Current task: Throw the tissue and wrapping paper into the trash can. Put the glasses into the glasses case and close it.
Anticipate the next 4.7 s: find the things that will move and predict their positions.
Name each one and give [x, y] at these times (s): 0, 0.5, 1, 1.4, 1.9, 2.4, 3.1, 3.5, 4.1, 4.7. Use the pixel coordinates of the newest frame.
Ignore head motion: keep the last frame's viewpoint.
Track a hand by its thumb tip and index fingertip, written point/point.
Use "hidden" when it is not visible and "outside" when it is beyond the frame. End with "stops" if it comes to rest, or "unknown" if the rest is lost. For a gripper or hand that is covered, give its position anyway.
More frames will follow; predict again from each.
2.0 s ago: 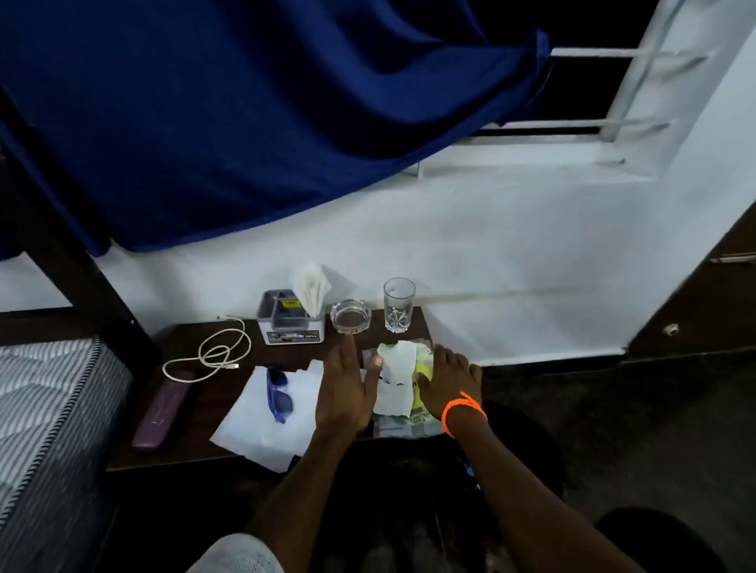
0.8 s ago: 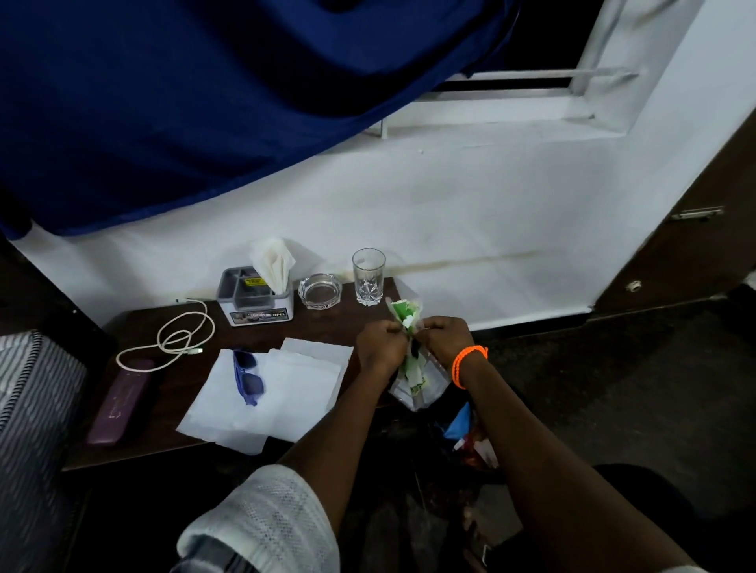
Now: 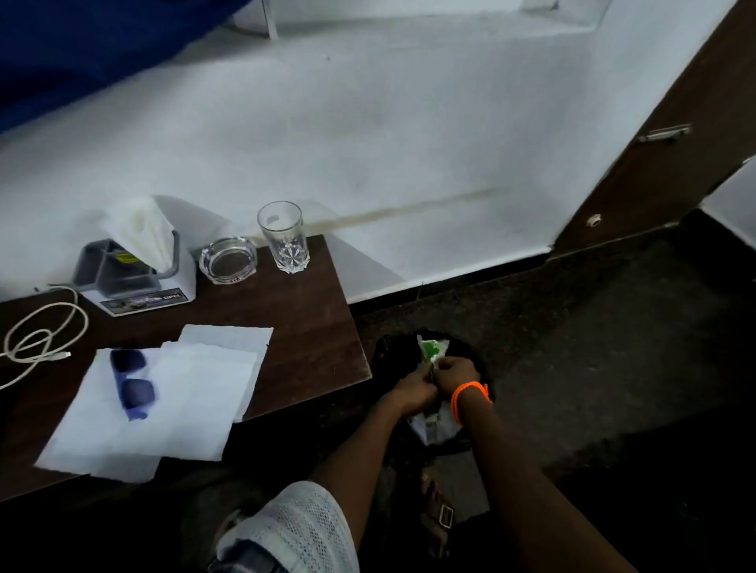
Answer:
left hand: [435, 397]/[438, 369] [418, 391]/[412, 363] [424, 351]/[431, 344] [349, 326]/[357, 297] [60, 405]/[95, 387] outside outside outside outside outside
right hand: [433, 370]/[432, 367] [437, 379]/[437, 374] [448, 346]/[441, 329] [382, 322]/[376, 296] [122, 372]/[132, 361] outside outside outside outside outside

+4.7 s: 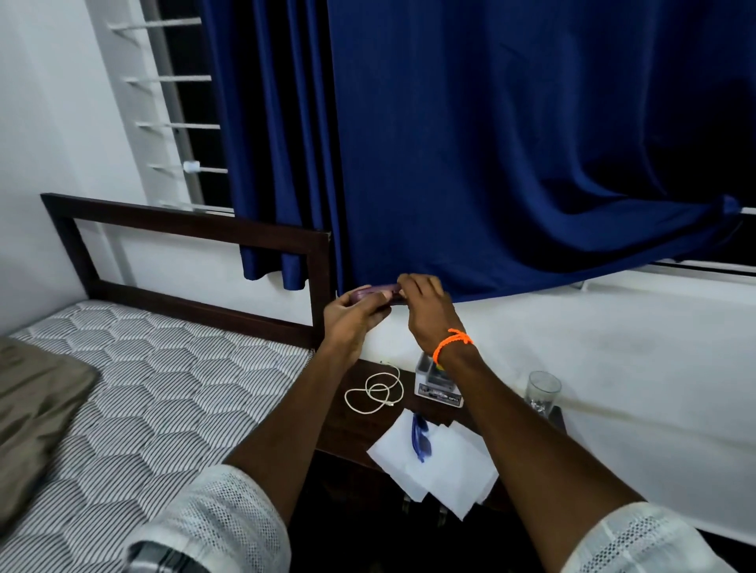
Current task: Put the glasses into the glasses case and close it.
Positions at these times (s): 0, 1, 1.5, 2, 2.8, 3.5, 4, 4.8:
purple glasses case: [378, 294] [390, 278] [391, 272] [384, 270] [397, 265] [397, 277] [395, 285] [384, 357]
left hand: [389, 299]/[378, 291] [400, 281]/[388, 272] [401, 274]/[389, 264] [390, 273]/[380, 263] [394, 281]/[384, 252] [396, 296]/[364, 263] [396, 315]/[370, 273] [385, 386]/[359, 352]
right hand: [415, 306]/[403, 279] [429, 293]/[416, 264] [425, 284]/[420, 259] [412, 272]/[406, 260] [415, 254]/[419, 256] [421, 250]/[426, 261] [420, 256]/[423, 259] [430, 379]/[423, 376]

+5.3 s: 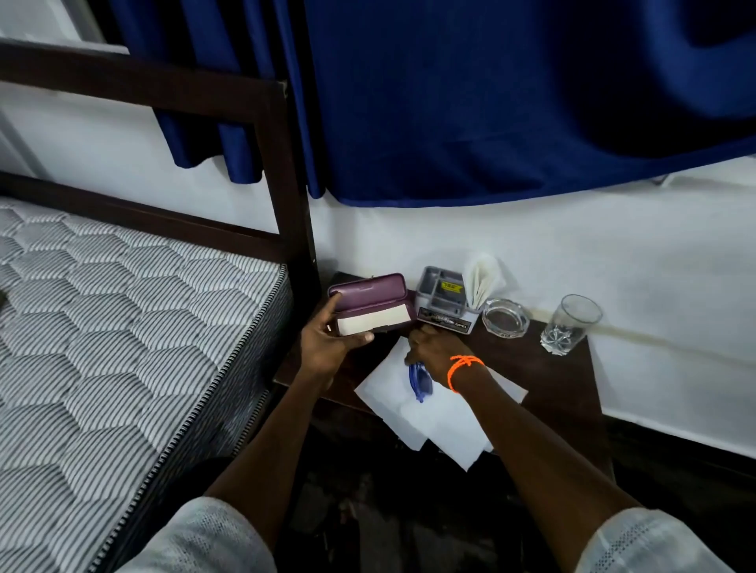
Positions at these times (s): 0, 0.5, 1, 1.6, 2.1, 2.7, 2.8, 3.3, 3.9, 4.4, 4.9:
purple glasses case: [371, 306] [366, 295] [367, 256] [393, 182] [409, 137] [437, 101] [437, 100] [434, 88] [425, 98] [402, 110] [403, 128]
blue sunglasses: [419, 377] [414, 365] [429, 270] [407, 189] [413, 143] [443, 104] [444, 100] [440, 92] [429, 103] hidden hidden
left hand: [372, 343]/[343, 301] [368, 334]/[339, 289] [373, 302]/[332, 247] [409, 234]/[363, 165] [427, 191]/[378, 123] [450, 160]/[401, 84] [451, 159]/[401, 84] [433, 143]/[378, 81] [409, 140]/[354, 76] [389, 124]/[347, 88] [378, 126]/[352, 120]
right hand: [422, 359]/[406, 355] [420, 352]/[411, 349] [443, 270]/[432, 262] [426, 195]/[419, 187] [439, 154]/[442, 145] [469, 134]/[481, 114] [464, 125]/[477, 112] [516, 24]/[510, 72] [509, 27]/[471, 84] [443, 88]/[456, 97] [448, 99]/[462, 119]

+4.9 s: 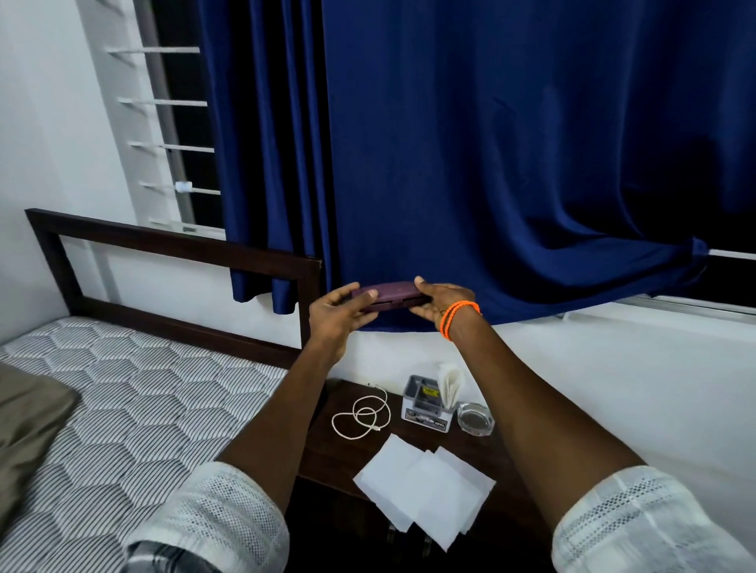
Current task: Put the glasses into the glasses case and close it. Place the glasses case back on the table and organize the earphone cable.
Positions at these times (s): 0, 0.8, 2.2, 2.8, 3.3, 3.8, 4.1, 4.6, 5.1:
purple glasses case: [389, 295] [366, 312] [328, 419] [326, 429] [326, 434] [329, 429] [326, 440] stops
white cable: [364, 415] [364, 415] [364, 415] [366, 409] [367, 410] [367, 410] [365, 404] [370, 363] [395, 310]
left hand: [375, 297]/[361, 290] [359, 319]/[342, 310] [327, 436]/[313, 423] [329, 443]/[314, 432] [330, 447]/[312, 433] [339, 430]/[317, 425] [338, 403]/[323, 406] [355, 353]/[342, 345] [378, 298]/[374, 300]
right hand: [411, 282]/[420, 290] [392, 297]/[401, 303] [370, 388]/[365, 389] [361, 413]/[362, 402] [366, 412]/[371, 415] [372, 414]/[371, 418] [373, 389]/[375, 393] [386, 333]/[385, 334] [411, 279]/[410, 280]

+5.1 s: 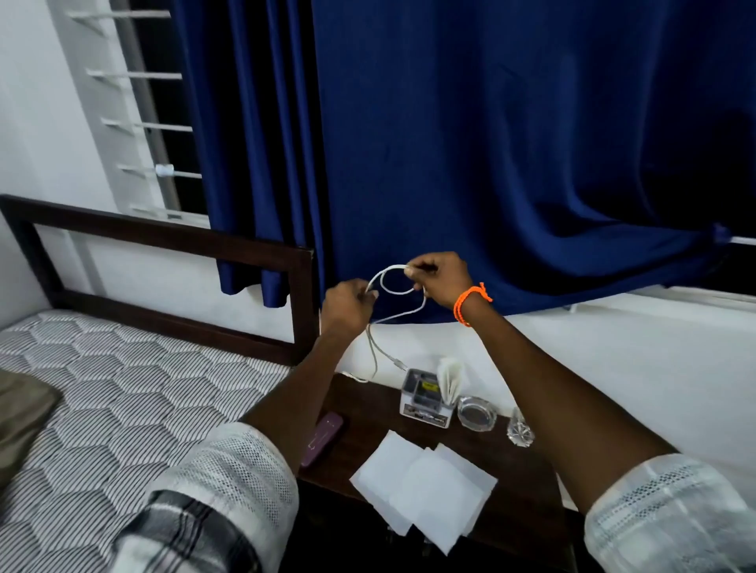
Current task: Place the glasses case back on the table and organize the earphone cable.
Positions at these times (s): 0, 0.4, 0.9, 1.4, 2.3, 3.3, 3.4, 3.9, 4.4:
white cable: [392, 302] [412, 293] [451, 270] [447, 261] [450, 258] [446, 258] [447, 258] [447, 253] [448, 248]
left hand: [374, 292]/[370, 293] [412, 259]/[407, 256] [430, 216]/[430, 217] [439, 182]/[441, 194] [439, 178]/[440, 174] [437, 195]/[439, 198] [433, 196]/[433, 199] [433, 189]/[433, 199] [437, 180]/[437, 188]
right hand: [410, 272]/[408, 273] [432, 257]/[432, 258] [456, 210]/[454, 213] [481, 193]/[477, 200] [470, 196]/[471, 197] [473, 176]/[471, 183] [474, 185]/[471, 190] [475, 171]/[472, 177] [467, 174]/[466, 180]

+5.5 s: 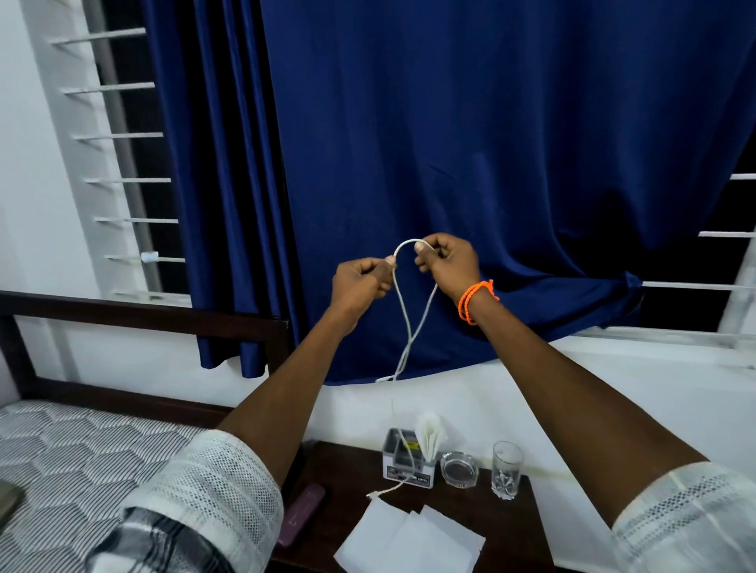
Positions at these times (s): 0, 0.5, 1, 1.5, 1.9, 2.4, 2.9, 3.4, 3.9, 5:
white cable: [411, 318] [411, 318] [400, 325] [422, 310] [433, 316] [424, 312] [408, 313] [405, 317] [396, 315] [433, 322]
left hand: [392, 258]/[395, 273] [396, 262]/[396, 270] [395, 261]/[400, 269] [393, 257]/[398, 264] [399, 241]/[405, 253] [393, 244]/[408, 260] [395, 251]/[412, 266] [407, 262]/[415, 247] [389, 246]/[388, 229] [394, 300]/[403, 283]
right hand: [419, 246]/[417, 252] [410, 254]/[413, 253] [423, 249]/[418, 253] [424, 241]/[422, 249] [415, 242]/[411, 245] [414, 246]/[410, 250] [414, 249]/[410, 253] [404, 269]/[388, 260] [379, 277]/[377, 288] [400, 253]/[390, 254]

